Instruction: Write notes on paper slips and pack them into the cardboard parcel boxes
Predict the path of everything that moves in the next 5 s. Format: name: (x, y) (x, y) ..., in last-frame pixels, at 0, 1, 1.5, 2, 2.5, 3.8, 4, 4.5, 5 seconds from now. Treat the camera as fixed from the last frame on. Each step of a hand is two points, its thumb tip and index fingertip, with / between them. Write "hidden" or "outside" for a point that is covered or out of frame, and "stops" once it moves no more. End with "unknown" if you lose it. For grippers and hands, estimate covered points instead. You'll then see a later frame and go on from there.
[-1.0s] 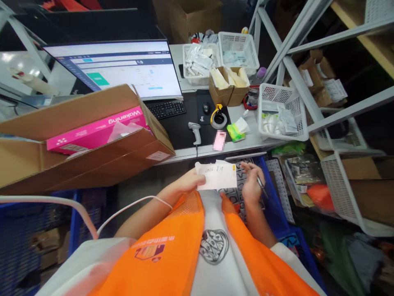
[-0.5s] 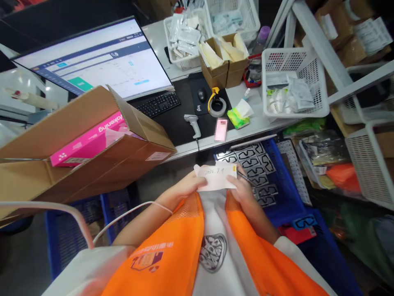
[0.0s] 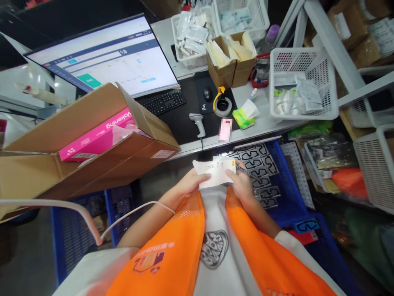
black pen: (245, 172) (249, 180) (233, 188) (234, 188) (236, 188) (230, 188) (232, 186) (237, 186) (240, 183)
left hand: (212, 178)/(215, 170) (214, 179)/(217, 171) (212, 183)/(220, 173) (212, 185)/(220, 175) (211, 185)/(220, 176) (213, 189)/(220, 176) (215, 190)/(220, 178) (215, 189)/(221, 177) (213, 187)/(220, 176)
right hand: (226, 170)/(232, 164) (241, 175)/(239, 171) (223, 182)/(220, 181) (223, 182)/(221, 182) (224, 182)/(223, 183) (219, 182)/(219, 184) (222, 181)/(221, 181) (227, 179)/(227, 181) (230, 177)/(230, 179)

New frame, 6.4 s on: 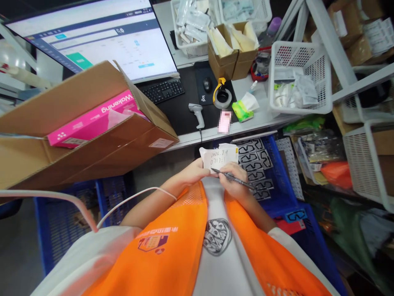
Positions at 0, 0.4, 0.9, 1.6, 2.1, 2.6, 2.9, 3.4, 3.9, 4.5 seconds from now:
black pen: (232, 178) (231, 178) (236, 176) (240, 173) (241, 175) (243, 174) (246, 174) (247, 171) (254, 172) (248, 173)
left hand: (214, 177)/(221, 167) (215, 176)/(220, 166) (218, 177)/(222, 164) (218, 176)/(225, 159) (222, 175)/(226, 160) (223, 174)/(227, 158) (224, 174)/(228, 158) (222, 173)/(227, 157) (219, 174)/(225, 159) (217, 175)/(221, 164)
right hand: (221, 173)/(222, 175) (221, 172)/(222, 175) (225, 171)/(226, 174) (231, 168)/(231, 170) (230, 170)/(231, 172) (233, 170)/(234, 173) (235, 169)/(236, 172) (237, 167)/(237, 169) (246, 168)/(246, 171) (241, 169)/(241, 169)

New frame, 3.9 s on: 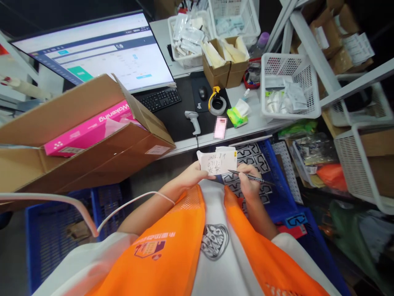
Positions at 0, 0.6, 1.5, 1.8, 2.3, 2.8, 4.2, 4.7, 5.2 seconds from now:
black pen: (247, 176) (242, 177) (239, 177) (235, 176) (237, 176) (255, 166) (229, 189) (218, 177) (231, 192)
white handwritten label with yellow corner: (218, 161) (216, 164) (214, 162) (213, 161) (213, 162) (225, 183) (211, 202) (210, 195) (205, 166)
left hand: (214, 179)/(219, 164) (212, 180)/(216, 170) (208, 179)/(215, 163) (208, 179)/(215, 164) (210, 180)/(216, 164) (212, 186)/(221, 183) (206, 197)/(214, 201) (206, 188)/(206, 194) (196, 169)/(202, 168)
right hand: (240, 172)/(240, 175) (235, 173)/(235, 174) (230, 173)/(231, 173) (227, 173)/(227, 174) (229, 172)/(229, 174) (253, 161)/(245, 158) (215, 185)/(214, 188) (215, 173)/(210, 179) (228, 186)/(228, 194)

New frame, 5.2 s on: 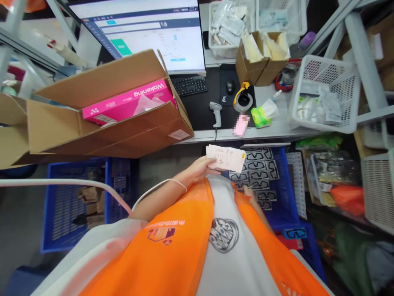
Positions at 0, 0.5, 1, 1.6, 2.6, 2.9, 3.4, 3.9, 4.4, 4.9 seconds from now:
black pen: (241, 190) (235, 148) (118, 170) (2, 226) outside outside outside outside outside outside
white handwritten label with yellow corner: (226, 159) (206, 153) (110, 174) outside outside outside outside outside outside outside
left hand: (217, 159)/(222, 160) (203, 157)/(202, 151) (86, 184)/(107, 178) outside outside outside outside outside outside outside
right hand: (239, 183)/(238, 191) (217, 151)/(219, 146) (106, 172)/(99, 162) (3, 232)/outside outside outside outside outside outside outside

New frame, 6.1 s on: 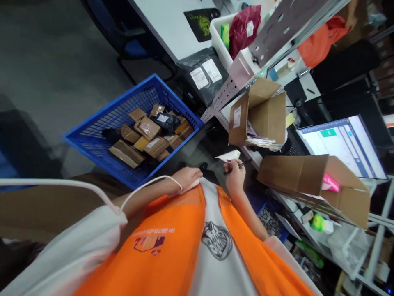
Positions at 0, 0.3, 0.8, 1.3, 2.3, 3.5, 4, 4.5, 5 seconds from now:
black pen: (235, 167) (234, 156) (231, 146) (245, 157) hidden (261, 130) (261, 129) (261, 129) (258, 127)
white handwritten label with yellow corner: (229, 156) (233, 147) (227, 137) (221, 130) (247, 129) (259, 117) (258, 116) (257, 117) (253, 117)
white label backing paper: (195, 183) (205, 168) (211, 154) (203, 142) (227, 136) (238, 123) (237, 122) (236, 122) (234, 125)
small open cardboard box: (257, 116) (257, 116) (257, 116) (257, 116) (252, 123) (267, 109) stops
left hand: (201, 173)/(200, 178) (215, 152)/(217, 144) (219, 139)/(217, 141) (209, 127)/(208, 129) (239, 120)/(231, 120) (251, 112)/(242, 113) (249, 111)/(240, 113) (249, 112)/(240, 113) (242, 111)/(239, 112)
right hand: (232, 160)/(231, 163) (233, 148)/(233, 151) (226, 139)/(225, 143) (239, 149)/(247, 153) (267, 136)/(266, 135) (259, 128)/(256, 133) (261, 126)/(256, 131) (259, 127)/(256, 132) (257, 125)/(253, 130)

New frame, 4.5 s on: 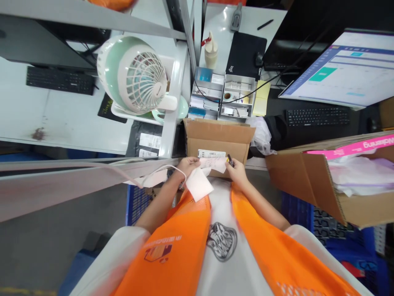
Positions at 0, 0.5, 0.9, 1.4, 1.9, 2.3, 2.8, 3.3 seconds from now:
black pen: (230, 160) (228, 154) (226, 152) (228, 151) (234, 156) (223, 156) (240, 161) (309, 237)
white handwritten label with yellow corner: (213, 164) (213, 158) (212, 156) stops
white label backing paper: (199, 184) (204, 175) (206, 172) (205, 170) (208, 177) (210, 167) (207, 174) (291, 228)
left hand: (202, 163)/(199, 163) (200, 154)/(200, 156) (199, 153)/(199, 155) (200, 151)/(196, 152) (212, 161)/(213, 159) (204, 152)/(207, 149) (202, 156)/(203, 153) (298, 210)/(294, 204)
right hand: (226, 163)/(228, 167) (225, 155)/(226, 161) (226, 155)/(224, 159) (227, 152)/(230, 157) (225, 154)/(221, 156) (219, 162)/(218, 164) (232, 164)/(230, 164) (296, 238)/(287, 223)

